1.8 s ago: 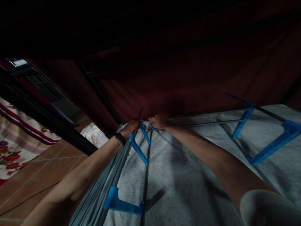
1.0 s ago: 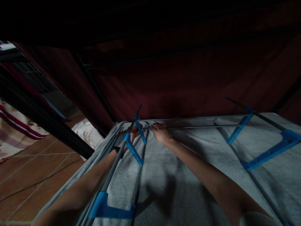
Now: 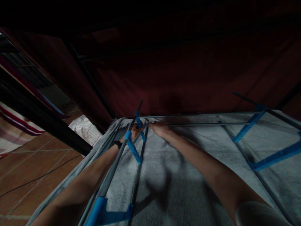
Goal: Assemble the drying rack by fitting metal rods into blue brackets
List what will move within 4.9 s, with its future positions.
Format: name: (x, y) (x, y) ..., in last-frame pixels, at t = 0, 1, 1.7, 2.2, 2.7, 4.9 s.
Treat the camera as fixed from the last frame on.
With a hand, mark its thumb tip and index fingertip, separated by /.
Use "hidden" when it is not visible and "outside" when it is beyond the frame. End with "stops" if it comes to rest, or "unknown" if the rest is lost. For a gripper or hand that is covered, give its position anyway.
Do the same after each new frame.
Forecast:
rack side frame with blue brackets: (133, 149) (134, 148) (134, 147) (135, 146) (120, 196) (124, 189)
rack side frame with blue brackets: (278, 156) (278, 156) (278, 156) (278, 156) outside outside
gray metal rod: (198, 124) (199, 124) (196, 123) (191, 120) stops
right hand: (149, 128)/(149, 126) (150, 127)/(150, 126) (148, 126)/(149, 127) (203, 181)/(194, 168) unknown

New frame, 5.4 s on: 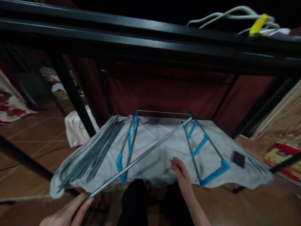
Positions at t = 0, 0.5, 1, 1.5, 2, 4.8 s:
gray metal rod: (136, 151) (160, 158) (156, 141) (154, 130) (161, 129) (153, 124)
right hand: (173, 166)/(173, 160) (176, 142)/(177, 142) (176, 129)/(177, 129) (181, 127)/(181, 127) (176, 127)/(178, 127) unknown

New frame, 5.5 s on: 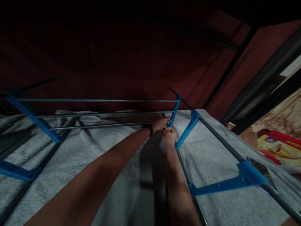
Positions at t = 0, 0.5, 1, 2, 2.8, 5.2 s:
rack side frame with blue brackets: (12, 171) (12, 171) (12, 171) (12, 171) outside hidden
rack side frame with blue brackets: (189, 130) (189, 129) (187, 129) (188, 132) (187, 131) (183, 135)
gray metal rod: (113, 125) (107, 125) (103, 127) (109, 128) (106, 135) (106, 135)
left hand: (167, 123)/(171, 119) (165, 122)/(169, 120) (162, 123)/(167, 120) (163, 125)/(165, 123) (46, 146)/(45, 143) (60, 187)/(57, 169)

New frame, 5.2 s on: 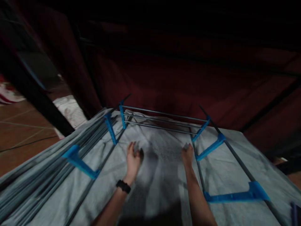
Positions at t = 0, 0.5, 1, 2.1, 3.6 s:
right hand: (184, 149)/(187, 144) (170, 179)/(169, 173) (170, 180)/(169, 175) (167, 181)/(166, 170) (176, 165)/(171, 163)

